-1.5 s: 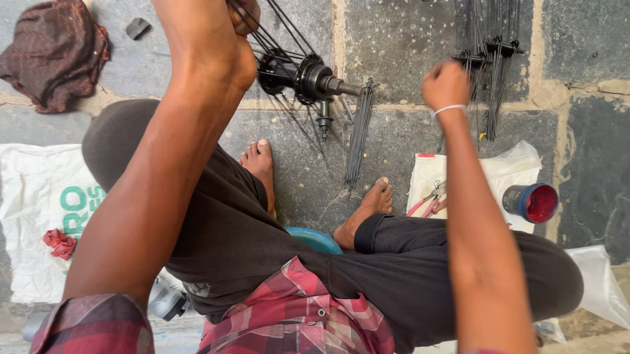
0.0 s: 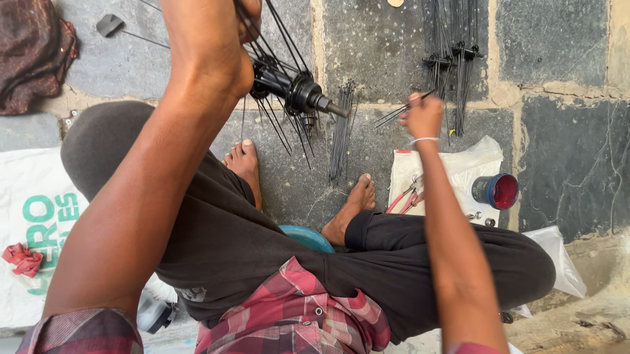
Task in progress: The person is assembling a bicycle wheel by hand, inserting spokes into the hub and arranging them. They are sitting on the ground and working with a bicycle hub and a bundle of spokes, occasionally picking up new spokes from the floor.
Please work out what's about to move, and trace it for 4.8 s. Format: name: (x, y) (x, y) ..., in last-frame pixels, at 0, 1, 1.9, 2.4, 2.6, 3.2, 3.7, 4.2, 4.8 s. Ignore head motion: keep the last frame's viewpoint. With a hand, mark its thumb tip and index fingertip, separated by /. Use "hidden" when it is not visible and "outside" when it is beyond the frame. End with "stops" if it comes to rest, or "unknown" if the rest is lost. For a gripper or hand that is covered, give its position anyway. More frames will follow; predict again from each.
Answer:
black rear hub threaded with spokes: (283, 87) (321, 102) (324, 106) (331, 115) (331, 113) (326, 109) (326, 121) (318, 118) (320, 121)
small bunch of black spokes: (406, 108) (387, 177) (404, 158) (385, 169) (385, 169) (393, 177) (401, 199) (502, 188) (406, 189)
left hand: outside outside/(307, 37) outside/(309, 40) outside/(293, 54) outside/(294, 52) outside/(297, 37) outside/(309, 43) outside/(299, 40) outside/(309, 49)
right hand: (415, 95)/(411, 100) (442, 226)/(441, 213) (410, 180)/(410, 154) (411, 223)/(416, 204) (413, 228)/(411, 204) (405, 170)/(408, 132) (400, 159)/(394, 135) (517, 212)/(493, 178) (438, 232)/(434, 197)

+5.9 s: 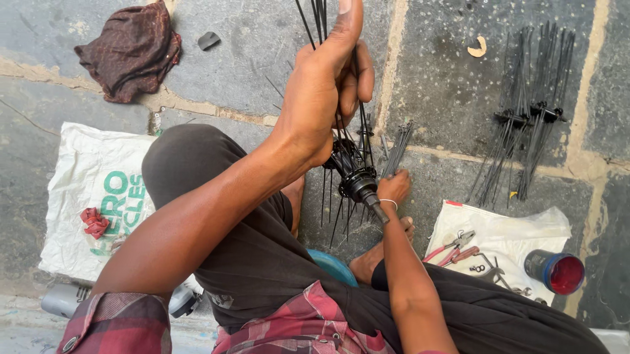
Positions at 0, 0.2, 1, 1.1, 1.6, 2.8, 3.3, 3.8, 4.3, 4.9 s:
black rear hub threaded with spokes: (351, 171) (347, 166) (333, 130) (327, 128) (326, 119) (330, 123) (360, 153) (336, 128) (340, 135) (368, 141)
single black spoke: hidden hidden (555, 123) (573, 145) (538, 168) (402, 158) hidden hidden hidden hidden
left hand: (346, 2)/(362, 98) outside/(356, 92) outside/(276, 11) outside/(274, 10) outside/(285, 8) outside/(280, 10) (447, 17)/(384, 100) (447, 82)/(416, 84) (428, 91)/(430, 69) (429, 107)/(427, 91)
right hand: (390, 174)/(400, 171) (392, 176)/(404, 169) (512, 127)/(524, 121) (564, 148)/(582, 141) (462, 156)/(473, 155) (424, 153)/(429, 129) (419, 94)/(405, 64) (571, 74)/(566, 50) (423, 130)/(425, 90) (403, 151)/(393, 136)

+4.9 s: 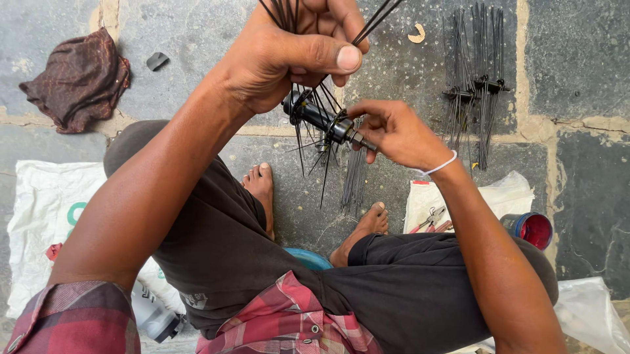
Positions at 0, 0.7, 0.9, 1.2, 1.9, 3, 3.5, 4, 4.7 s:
black rear hub threaded with spokes: (318, 116) (317, 113) (312, 110) (313, 97) (279, 91) (311, 95) (309, 95) (288, 82) (326, 113)
left hand: (352, 61)/(351, 50) (385, 77)/(371, 56) (370, 43)/(360, 29) outside/(334, 10) (347, 6)/outside outside outside/(341, 4) outside (397, 39)/(389, 41)
right hand: (356, 129)/(346, 119) (477, 72)/(473, 18) (394, 128)/(385, 121) (331, 122)/(342, 112) (341, 120)/(334, 109) (303, 129)/(310, 126) (298, 132)/(312, 133) (301, 141)/(304, 132) (389, 94)/(368, 134)

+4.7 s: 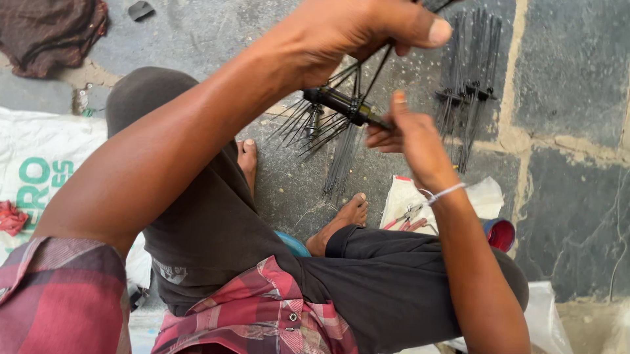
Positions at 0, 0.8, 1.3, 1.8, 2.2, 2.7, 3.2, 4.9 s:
black rear hub threaded with spokes: (340, 103) (350, 97) (357, 92) (326, 58) (274, 67) (333, 99) (308, 73) (332, 73)
right hand: (403, 92)/(373, 130) (412, 111)/(403, 107) (329, 139)/(341, 144) (337, 130)/(341, 129) (389, 141)/(359, 129) (376, 102)/(396, 104) (354, 116)/(361, 104) (365, 148)/(322, 170)

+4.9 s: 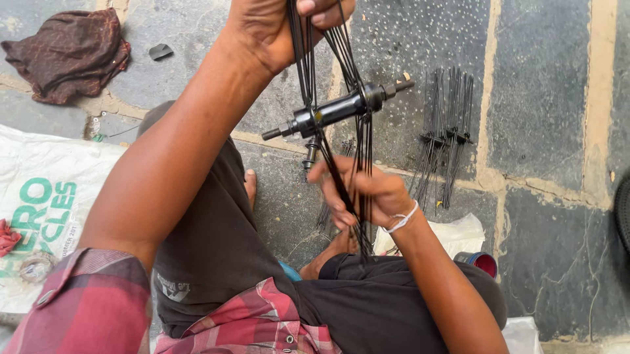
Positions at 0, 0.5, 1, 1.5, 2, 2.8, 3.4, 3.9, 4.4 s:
black rear hub threaded with spokes: (339, 109) (394, 59) (554, 110) (522, 61) (453, 55) (383, 127) (397, 132) stops
slim black front hub: (311, 154) (311, 154) (311, 154) (311, 154) (311, 154) (311, 154) (310, 155) (331, 104) (271, 66)
right hand: (362, 172)/(323, 191) (489, 169)/(498, 179) (599, 186)/(629, 187) (575, 109)/(601, 111) (458, 85)/(461, 95) (380, 180)/(390, 181) (296, 165)/(294, 162) (424, 90)/(418, 92) (315, 171)/(323, 164)

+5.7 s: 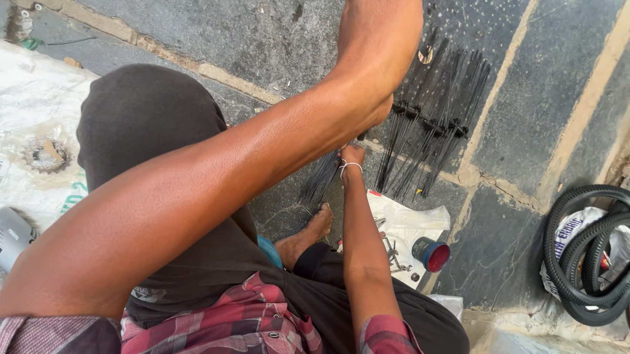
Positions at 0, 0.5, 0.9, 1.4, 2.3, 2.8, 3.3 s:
slim black front hub: (368, 128) (416, 111) (462, 95) (469, 128) (473, 139) (482, 155) (478, 152)
thick bundle of black spokes: (330, 169) (409, 146) (523, 157) (586, 199) (568, 191) (520, 158) (576, 199)
left hand: outside/(412, 7) (431, 6)/(417, 24) (474, 94)/(474, 83) (470, 128)/(471, 110) (475, 143)/(473, 130) (468, 152)/(473, 139) (469, 146)/(471, 134)
right hand: (346, 136)/(344, 141) (388, 144)/(386, 147) (497, 146)/(499, 146) (622, 193)/(624, 196) (597, 191)/(607, 191) (517, 161)/(515, 163) (604, 198)/(615, 198)

